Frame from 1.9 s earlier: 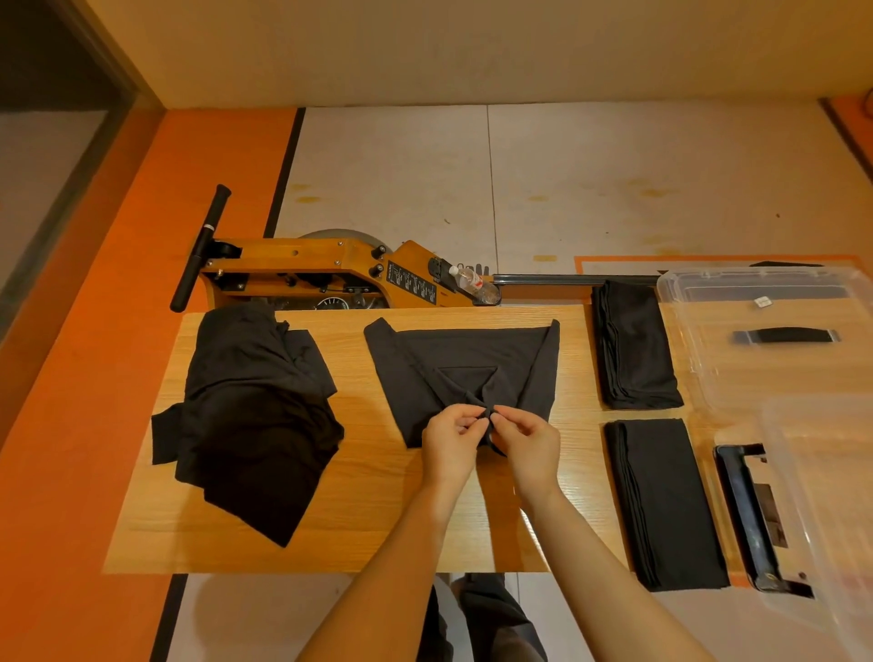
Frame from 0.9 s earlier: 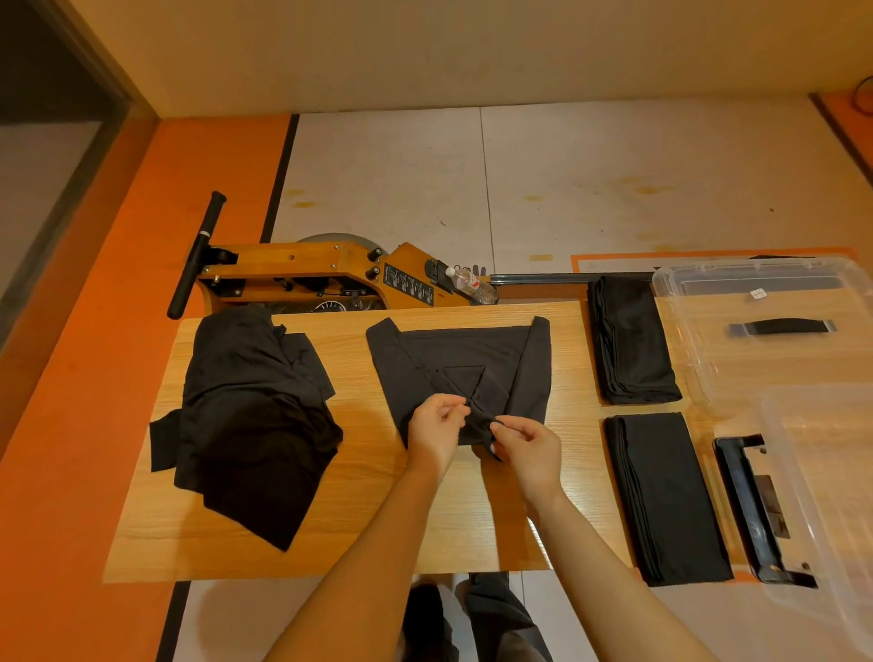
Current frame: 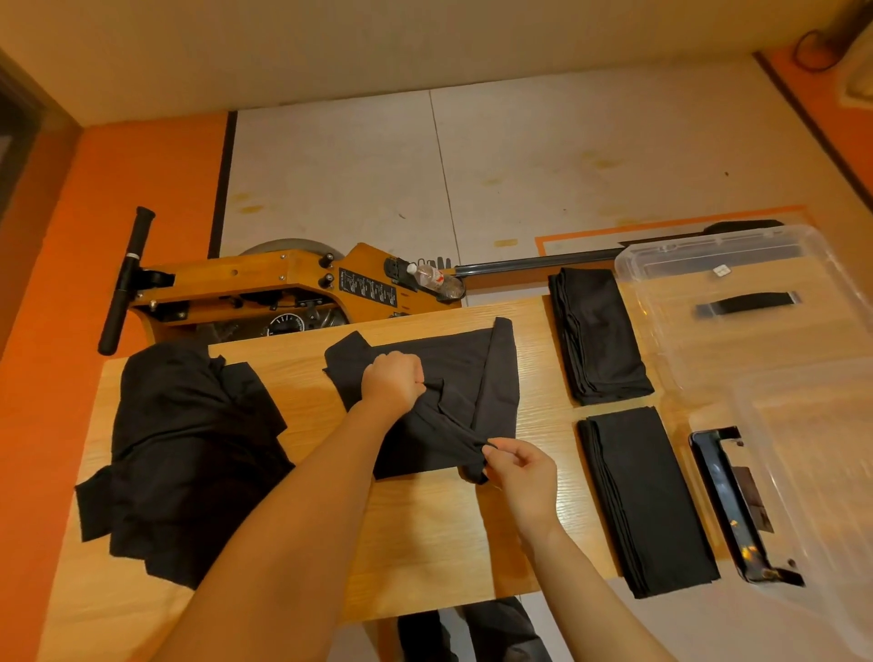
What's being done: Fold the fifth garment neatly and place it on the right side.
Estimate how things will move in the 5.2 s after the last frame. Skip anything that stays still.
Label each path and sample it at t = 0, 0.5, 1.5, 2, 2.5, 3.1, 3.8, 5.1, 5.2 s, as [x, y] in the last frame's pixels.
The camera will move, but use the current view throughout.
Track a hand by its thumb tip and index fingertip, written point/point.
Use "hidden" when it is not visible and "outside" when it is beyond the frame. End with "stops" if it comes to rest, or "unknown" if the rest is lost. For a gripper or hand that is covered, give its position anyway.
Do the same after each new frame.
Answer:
black fabric garment: [439, 399] [442, 384] [407, 391] [398, 354] [396, 257] [426, 432] [435, 469] stops
left hand: [421, 381]/[418, 380] [370, 349]/[367, 348] [298, 323]/[294, 318] [273, 262]/[267, 252] [274, 230]/[271, 218] [363, 529]/[362, 526] [369, 582]/[373, 576] [416, 420]/[398, 373] [415, 415]/[397, 369]
right hand: [487, 450]/[485, 445] [531, 393]/[524, 391] [537, 321]/[536, 302] [511, 258]/[506, 246] [508, 217]/[509, 201] [516, 507]/[513, 508] [524, 586]/[517, 575] [478, 357]/[486, 364] [470, 352]/[480, 362]

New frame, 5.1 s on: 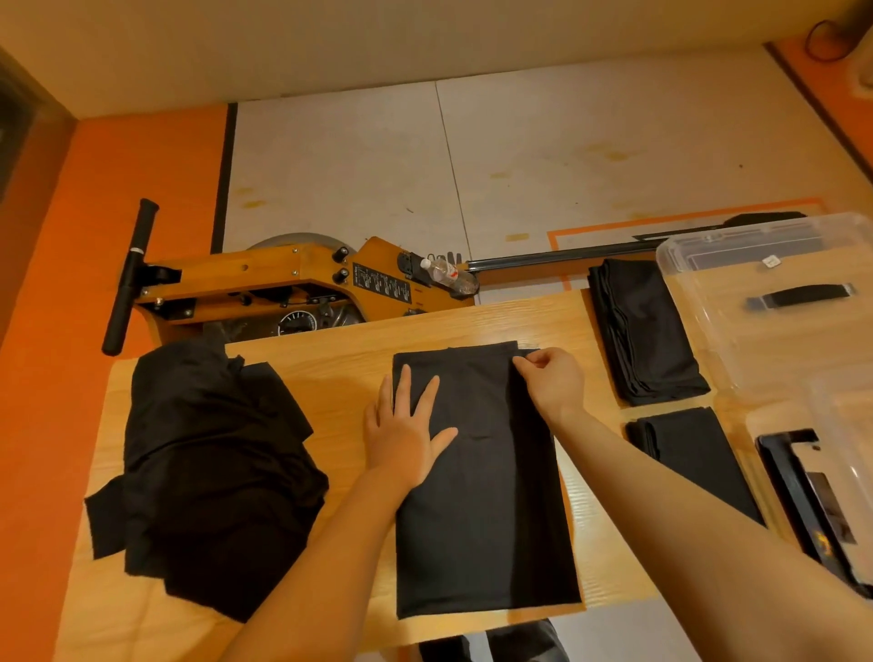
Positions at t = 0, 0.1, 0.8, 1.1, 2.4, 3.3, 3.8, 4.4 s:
left hand: [453, 423]/[432, 373] [452, 418]/[430, 369] [490, 349]/[493, 338] [468, 358]/[458, 354] [415, 358]/[415, 348] [443, 409]/[428, 369] [443, 422]/[425, 378] [443, 499]/[431, 451]
right hand: [517, 355]/[524, 363] [508, 350]/[518, 360] [514, 348]/[513, 348] [526, 351]/[526, 349] [531, 352]/[537, 363] [538, 436]/[541, 448] [555, 450]/[558, 478] [563, 522]/[568, 542]

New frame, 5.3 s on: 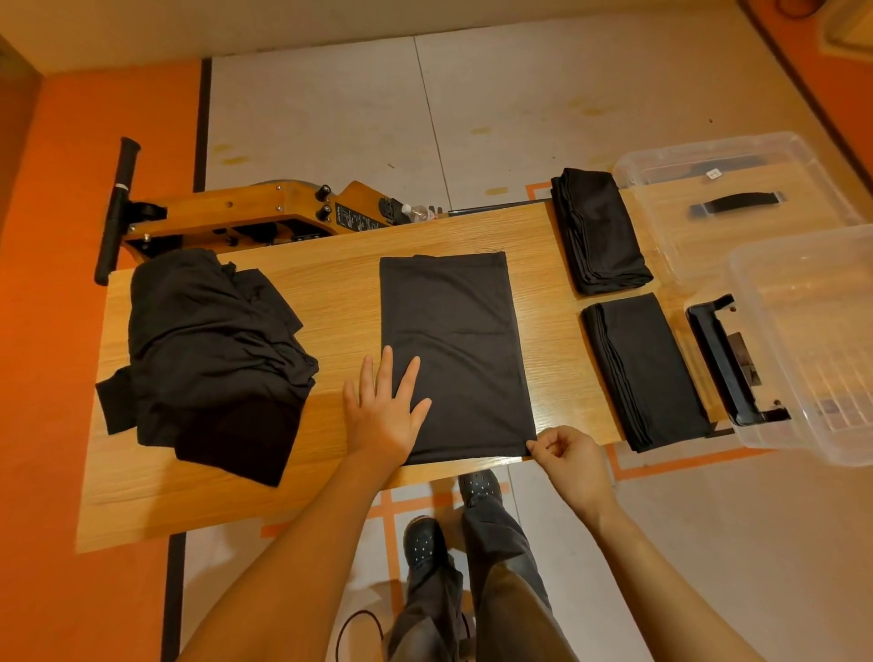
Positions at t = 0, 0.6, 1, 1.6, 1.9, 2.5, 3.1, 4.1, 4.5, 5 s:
black fabric garment: [454, 355] [451, 359] [452, 359] [452, 362] [451, 363] [453, 364] [453, 358] [456, 337] [456, 329] [455, 329]
left hand: [426, 394]/[411, 357] [433, 430]/[420, 383] [417, 433]/[399, 386] [404, 460]/[387, 446] [397, 458]/[392, 454] [381, 467]/[404, 439] [396, 418]/[402, 409] [415, 370]/[400, 355] [403, 352]/[402, 355] [395, 351]/[393, 365]
right hand: [530, 440]/[535, 454] [473, 425]/[502, 379] [484, 423]/[511, 380] [522, 443]/[535, 436] [522, 442]/[521, 449] [536, 466]/[520, 432] [525, 460]/[521, 448] [517, 353]/[516, 349] [518, 335]/[518, 336] [514, 330]/[518, 343]

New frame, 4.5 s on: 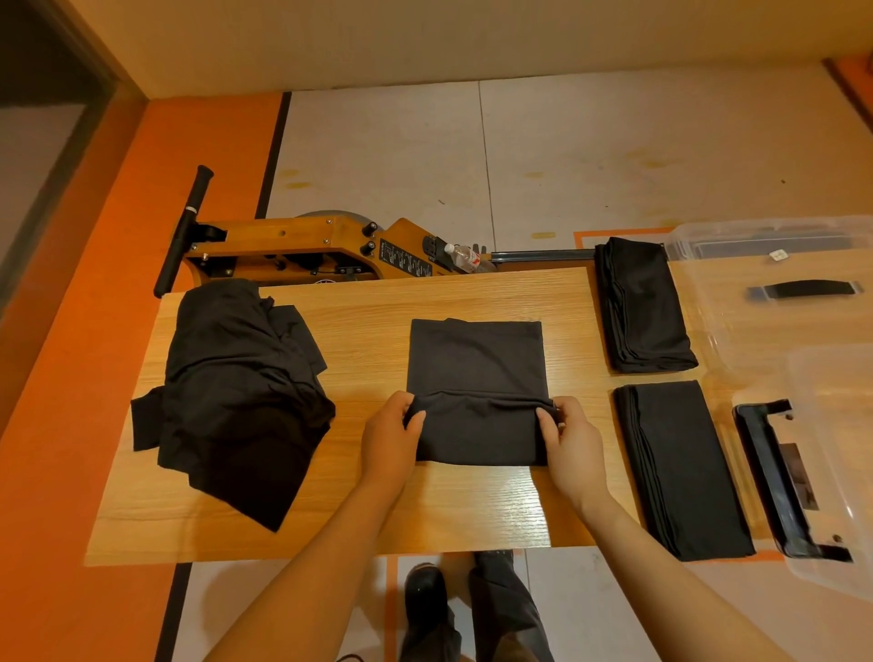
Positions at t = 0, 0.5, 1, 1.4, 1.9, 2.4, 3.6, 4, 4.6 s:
black fabric garment: [477, 393] [477, 392] [476, 392] [477, 392] [481, 390] [485, 391] [488, 395] [490, 428] [488, 433]
left hand: [420, 410]/[419, 413] [412, 407]/[409, 421] [414, 404]/[405, 410] [450, 448]/[444, 408] [460, 451]/[451, 404] [421, 359]/[405, 341] [422, 354]/[418, 347] [423, 436]/[422, 427] [426, 441]/[422, 454]
right hand: [542, 409]/[542, 409] [538, 402]/[541, 415] [544, 397]/[547, 410] [497, 440]/[510, 407] [504, 445]/[518, 403] [549, 349]/[562, 336] [550, 338]/[545, 338] [566, 415]/[558, 414] [574, 423]/[578, 459]

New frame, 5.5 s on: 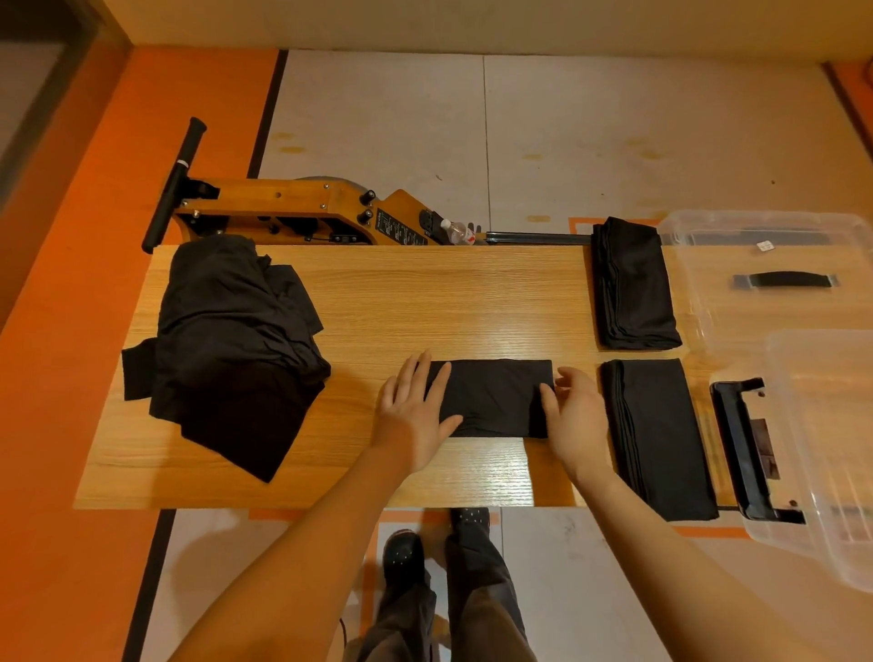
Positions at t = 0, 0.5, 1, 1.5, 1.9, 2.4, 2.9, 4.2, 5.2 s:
black fabric garment: [487, 397] [484, 397] [478, 398] [481, 398] [484, 399] [487, 408] [505, 373] [616, 314] [618, 309]
left hand: [458, 409]/[442, 359] [462, 420]/[439, 369] [465, 409]/[452, 368] [429, 383]/[419, 343] [427, 382]/[417, 372] [427, 406]/[441, 399] [457, 373]/[465, 340] [622, 239]/[676, 238] [655, 256]/[669, 245]
right hand: [545, 381]/[559, 367] [550, 360]/[559, 355] [488, 401]/[500, 363] [537, 368]/[530, 339] [535, 368]/[539, 360] [552, 396]/[534, 389] [570, 385]/[566, 354] [633, 325]/[676, 332] [634, 297]/[681, 301]

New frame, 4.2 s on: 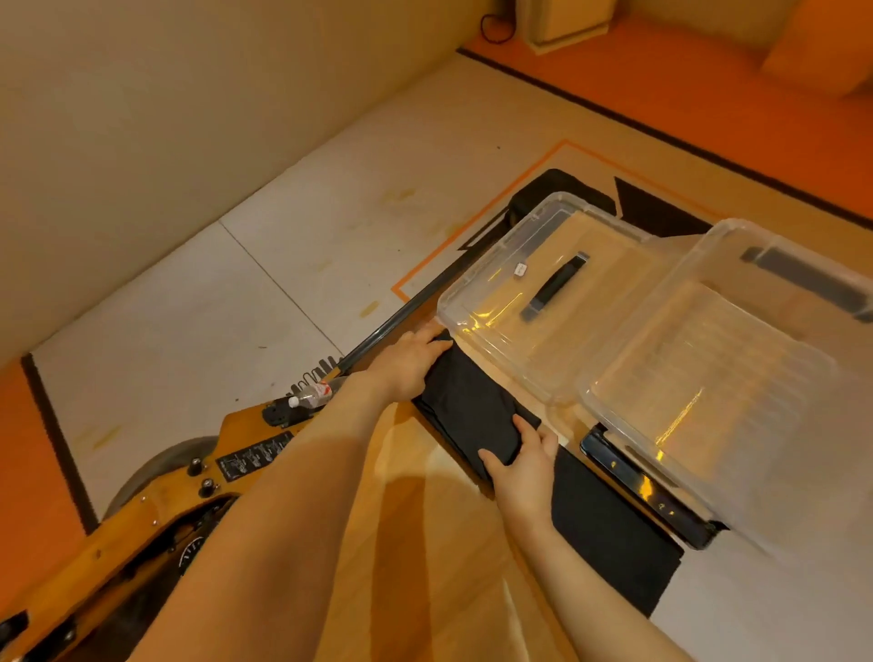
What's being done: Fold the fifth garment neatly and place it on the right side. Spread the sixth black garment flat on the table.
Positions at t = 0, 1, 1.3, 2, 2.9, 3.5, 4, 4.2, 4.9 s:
black fabric garment: [472, 405] [471, 399] [475, 400] [461, 384] stops
left hand: [415, 375]/[453, 336] [450, 366]/[454, 342] [447, 382]/[451, 346] [416, 376]/[414, 339] outside outside outside outside outside
right hand: [484, 448]/[519, 414] [465, 420]/[500, 387] [463, 428]/[508, 396] [461, 423]/[494, 385] outside outside outside outside outside

